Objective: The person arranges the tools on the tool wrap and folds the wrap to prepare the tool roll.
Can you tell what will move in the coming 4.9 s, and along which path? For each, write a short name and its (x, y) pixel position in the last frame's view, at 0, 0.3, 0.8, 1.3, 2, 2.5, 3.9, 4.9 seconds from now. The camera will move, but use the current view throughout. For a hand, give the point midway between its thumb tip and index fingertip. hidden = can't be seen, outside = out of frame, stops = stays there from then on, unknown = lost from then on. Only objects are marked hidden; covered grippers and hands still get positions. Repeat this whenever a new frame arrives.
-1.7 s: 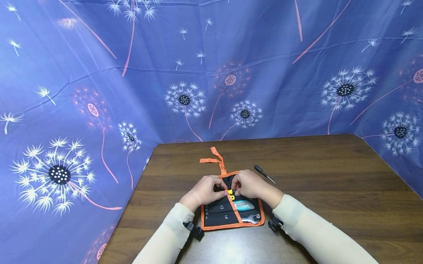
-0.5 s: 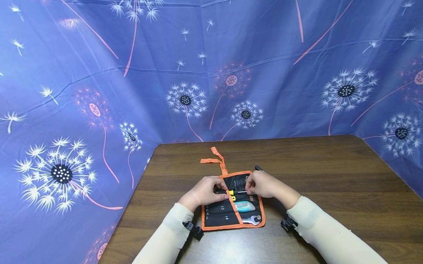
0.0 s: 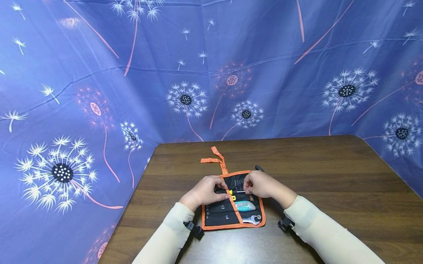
left hand: (232, 195) (233, 195) (233, 195) (233, 195) (233, 195) (233, 191) (230, 186) (230, 186)
right hand: (250, 194) (248, 194) (243, 195) (242, 196) (248, 189) (264, 174) (273, 176) (266, 173)

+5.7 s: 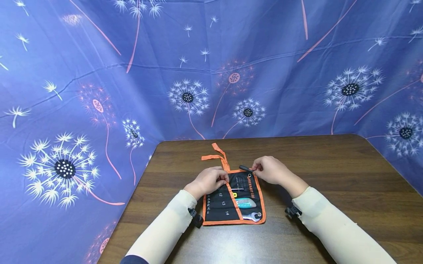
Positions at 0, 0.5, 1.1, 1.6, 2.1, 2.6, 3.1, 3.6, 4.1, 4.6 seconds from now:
black-handled screwdriver: (249, 169) (245, 172) (242, 175) (240, 176) (239, 177) (237, 180) (236, 181) stops
right hand: (259, 173) (254, 175) (251, 177) (250, 178) (248, 180) (248, 180) (247, 182) stops

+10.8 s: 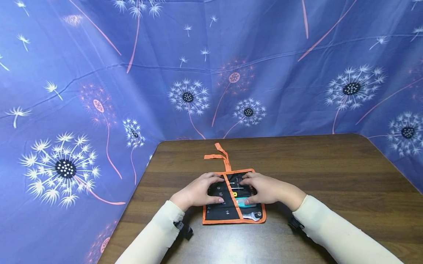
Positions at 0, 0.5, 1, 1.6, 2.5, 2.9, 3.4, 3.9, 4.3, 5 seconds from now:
black tool wrap with orange trim: (234, 197) (235, 198) (244, 193) (248, 186) (248, 183) (248, 183) (248, 183) (248, 181) (248, 176) (248, 177)
left hand: (228, 192) (229, 200) (237, 195) (241, 188) (239, 187) (232, 198) (228, 202) (228, 198) (228, 189) (229, 184)
right hand: (245, 194) (254, 204) (263, 200) (269, 192) (269, 189) (276, 202) (281, 207) (279, 202) (280, 191) (280, 188)

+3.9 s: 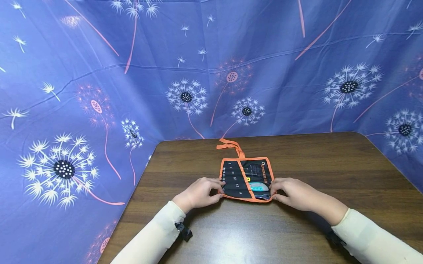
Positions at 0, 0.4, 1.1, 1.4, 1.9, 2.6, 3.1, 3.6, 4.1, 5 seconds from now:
left hand: (226, 197) (226, 188) (227, 183) (228, 180) (229, 181) (230, 187) (230, 188) (229, 189) (229, 187) (230, 181)
right hand: (277, 200) (278, 190) (278, 186) (277, 184) (275, 187) (273, 191) (274, 193) (274, 191) (275, 189) (274, 186)

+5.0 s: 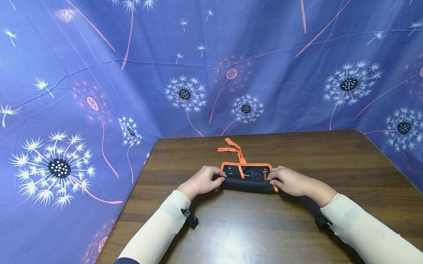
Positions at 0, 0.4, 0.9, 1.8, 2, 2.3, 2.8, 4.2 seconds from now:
right hand: (274, 185) (275, 184) (274, 186) (273, 195) (273, 193) (273, 191) stops

